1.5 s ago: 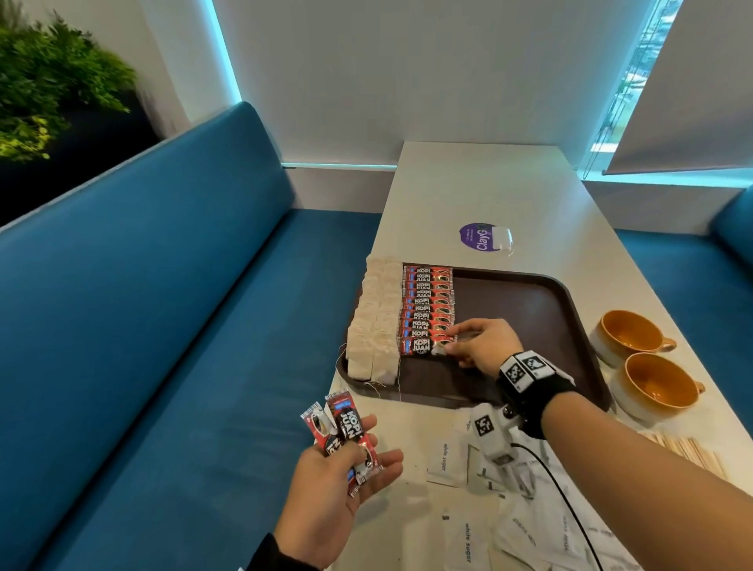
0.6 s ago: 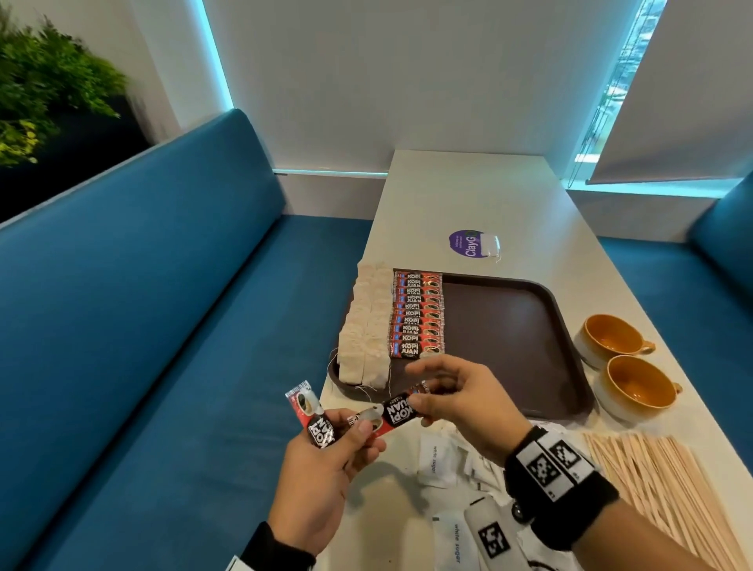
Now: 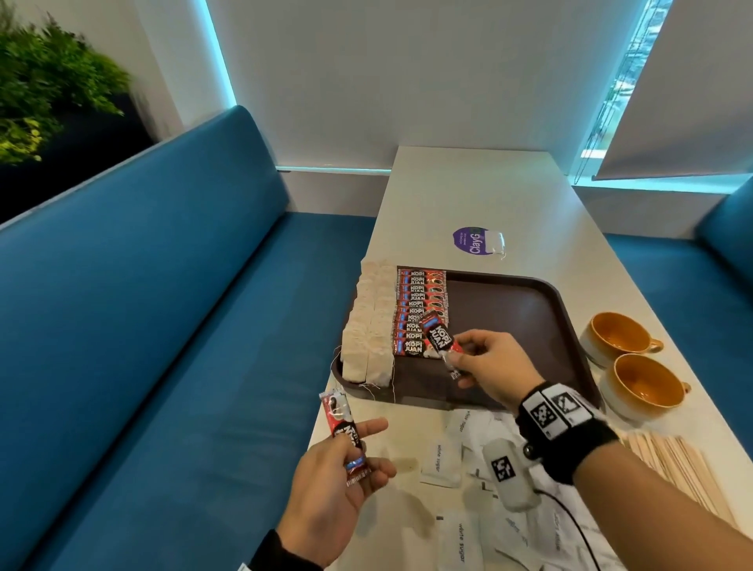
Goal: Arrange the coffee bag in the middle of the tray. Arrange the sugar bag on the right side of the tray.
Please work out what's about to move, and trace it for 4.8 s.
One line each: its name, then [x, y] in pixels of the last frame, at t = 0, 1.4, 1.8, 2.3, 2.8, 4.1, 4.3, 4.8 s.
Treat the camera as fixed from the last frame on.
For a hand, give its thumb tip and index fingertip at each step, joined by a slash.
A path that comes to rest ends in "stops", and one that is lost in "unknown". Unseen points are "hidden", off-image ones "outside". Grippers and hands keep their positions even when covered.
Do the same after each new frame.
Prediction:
red and black coffee sachet: [441, 340] [419, 355] stops
red and black coffee sachet: [346, 436] [388, 394] [429, 368] stops
bunch of white sugar packets: hidden hidden hidden hidden hidden hidden [467, 458] [532, 499]
left hand: [354, 453]/[387, 433] [367, 408]/[360, 404] [406, 391]/[404, 384] [429, 404]/[422, 377] [577, 533]/[583, 453] outside/[554, 528] [598, 551]/[583, 479] [563, 487]/[559, 473]
right hand: [447, 358]/[448, 349] [420, 380]/[415, 363] [462, 374]/[461, 364] [451, 361]/[457, 354] [611, 503]/[612, 494] [668, 537]/[653, 534] [656, 520]/[639, 528] [606, 565]/[616, 535]

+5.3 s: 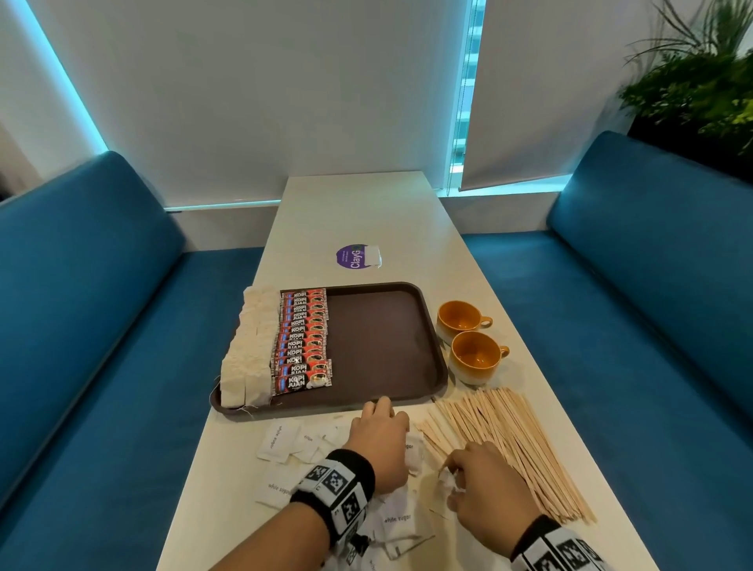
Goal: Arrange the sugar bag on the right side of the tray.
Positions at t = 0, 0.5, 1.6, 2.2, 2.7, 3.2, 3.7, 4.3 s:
bunch of white sugar packets: [400, 461] [397, 449] [315, 524] [332, 527] [301, 539] [241, 495] [276, 436] [294, 459]
left hand: [406, 459]/[405, 428] [394, 443]/[403, 426] [284, 522]/[285, 526] [314, 537]/[303, 546] [297, 486]/[344, 497] [267, 482]/[260, 469] [288, 435]/[270, 422] [293, 453]/[298, 428]
right hand: [444, 489]/[435, 465] [447, 467]/[447, 471] [328, 554]/[347, 459] [357, 525]/[353, 496] outside/[307, 500] [350, 443]/[361, 422] [342, 453]/[342, 438] [322, 449]/[323, 438]

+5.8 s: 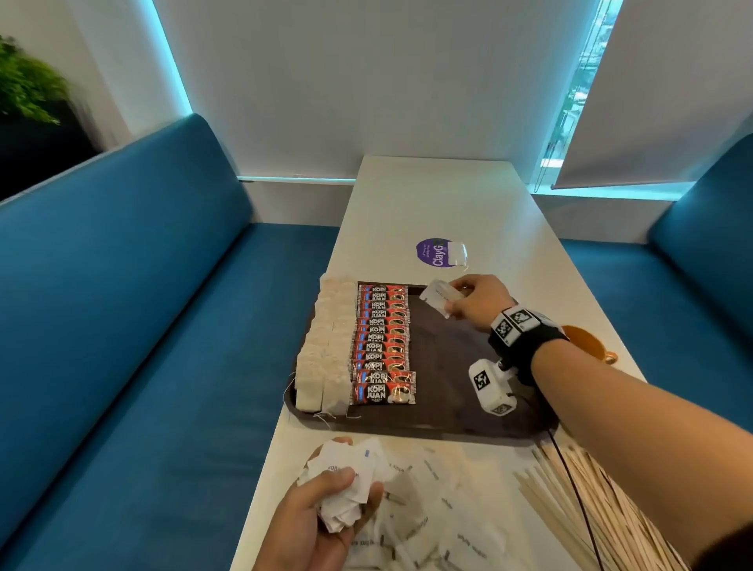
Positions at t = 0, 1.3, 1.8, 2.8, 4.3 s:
bunch of white sugar packets: [344, 478] [369, 394] [356, 401] [356, 404] [360, 411]
white sugar packet: [440, 297] [420, 287] stops
white sugar packet: hidden [394, 372] [430, 330] [425, 298] hidden
white sugar packet: hidden hidden [365, 381] [362, 385] [425, 299]
left hand: [370, 485]/[367, 441] [377, 388]/[381, 358] [373, 393]/[371, 366] [386, 406]/[374, 375] [379, 410]/[377, 376]
right hand: [447, 309]/[447, 294] [409, 387]/[405, 377] [445, 331]/[445, 323] [433, 296]/[426, 280] [431, 298]/[437, 294]

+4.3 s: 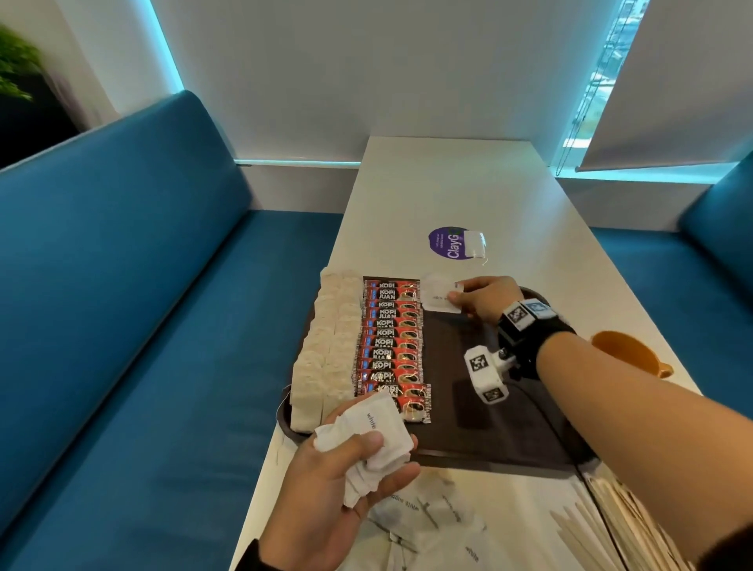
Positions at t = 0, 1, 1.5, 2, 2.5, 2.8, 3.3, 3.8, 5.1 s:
bunch of white sugar packets: [366, 445] [362, 446] [362, 438] [369, 437] [365, 452] [356, 447] [349, 445] [357, 452] [350, 452]
white sugar packet: [375, 424] [422, 402] [435, 310] [437, 313] [437, 313] hidden hidden hidden hidden
white sugar packet: hidden hidden [371, 423] [386, 422] [429, 415] [462, 320] [440, 315] [446, 323] hidden
white sugar packet: hidden hidden hidden hidden hidden hidden [354, 434] [398, 419] [435, 325]
left hand: [389, 446]/[387, 398] [397, 425]/[395, 399] [371, 444]/[384, 394] [388, 440]/[381, 400] [397, 430]/[401, 407] [372, 425]/[379, 405] [363, 445]/[362, 402] [396, 437]/[390, 400] [372, 441]/[369, 407]
right hand: [447, 296]/[455, 291] [429, 406]/[424, 396] [439, 310]/[443, 298] [418, 296]/[425, 302] [433, 418]/[436, 405] [467, 327]/[467, 324] [443, 313]/[461, 313] [414, 414]/[413, 404] [431, 332]/[435, 333]

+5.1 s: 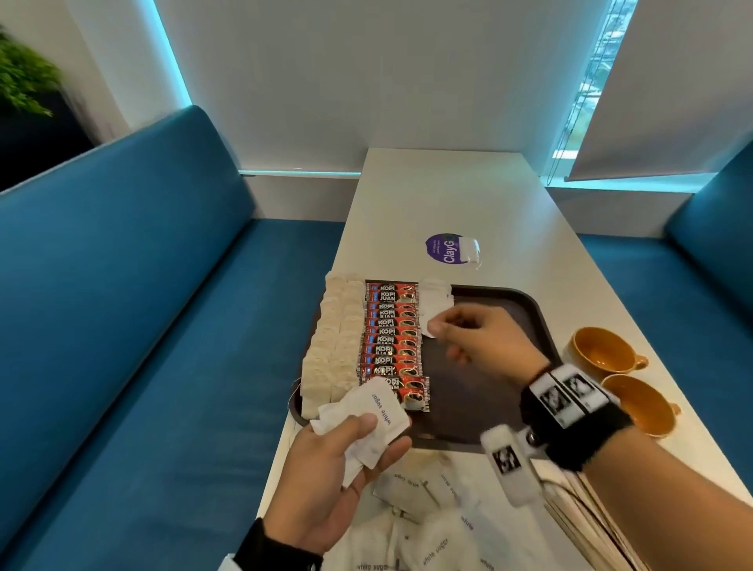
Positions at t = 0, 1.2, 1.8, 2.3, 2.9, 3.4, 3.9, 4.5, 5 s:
bunch of white sugar packets: [359, 430] [362, 433] [360, 440] [359, 442] [352, 441] [348, 446] [343, 455] [362, 466] [352, 459]
white sugar packet: [381, 409] [439, 332] [444, 339] hidden hidden hidden hidden hidden hidden
white sugar packet: hidden [383, 415] [420, 406] [441, 342] [441, 347] hidden hidden hidden hidden
white sugar packet: hidden hidden hidden [360, 429] [387, 416] [434, 365] [440, 356] [449, 371] hidden
white sugar packet: hidden hidden hidden hidden hidden hidden [364, 430] [402, 422] [448, 366]
left hand: [379, 420]/[375, 391] [382, 420]/[377, 399] [392, 417]/[394, 402] [369, 445]/[382, 414] [389, 426]/[383, 396] [357, 446]/[372, 410] [368, 443]/[369, 418] [405, 437]/[400, 421] [367, 461]/[377, 437]
right hand: [429, 327]/[433, 328] [449, 318]/[460, 318] [429, 426]/[425, 417] [449, 342]/[452, 335] [411, 389]/[417, 392] [453, 367]/[452, 363] [450, 352]/[459, 352] [419, 449]/[418, 434] [456, 369]/[460, 355]

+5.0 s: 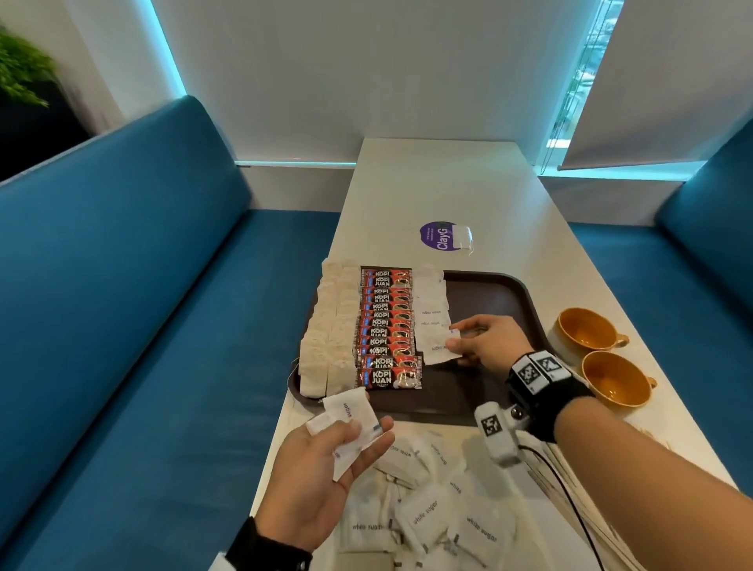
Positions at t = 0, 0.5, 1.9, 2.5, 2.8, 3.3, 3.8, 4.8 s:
white sugar packet: [352, 413] [378, 398] [430, 372] hidden hidden hidden hidden hidden
white sugar packet: hidden hidden [388, 410] [442, 370] [436, 370] [441, 375] stops
left hand: [361, 429]/[370, 407] [370, 411]/[368, 397] [380, 421]/[362, 406] [407, 465]/[402, 450] [387, 454]/[394, 435] [392, 472]/[400, 432] [364, 522]/[343, 493] outside/[382, 551]
right hand: [446, 348]/[451, 336] [424, 326]/[438, 333] [427, 361]/[433, 373] [454, 371]/[459, 369] [449, 370]/[461, 373] [432, 456]/[462, 456] [430, 481]/[444, 466] [490, 555]/[497, 519]

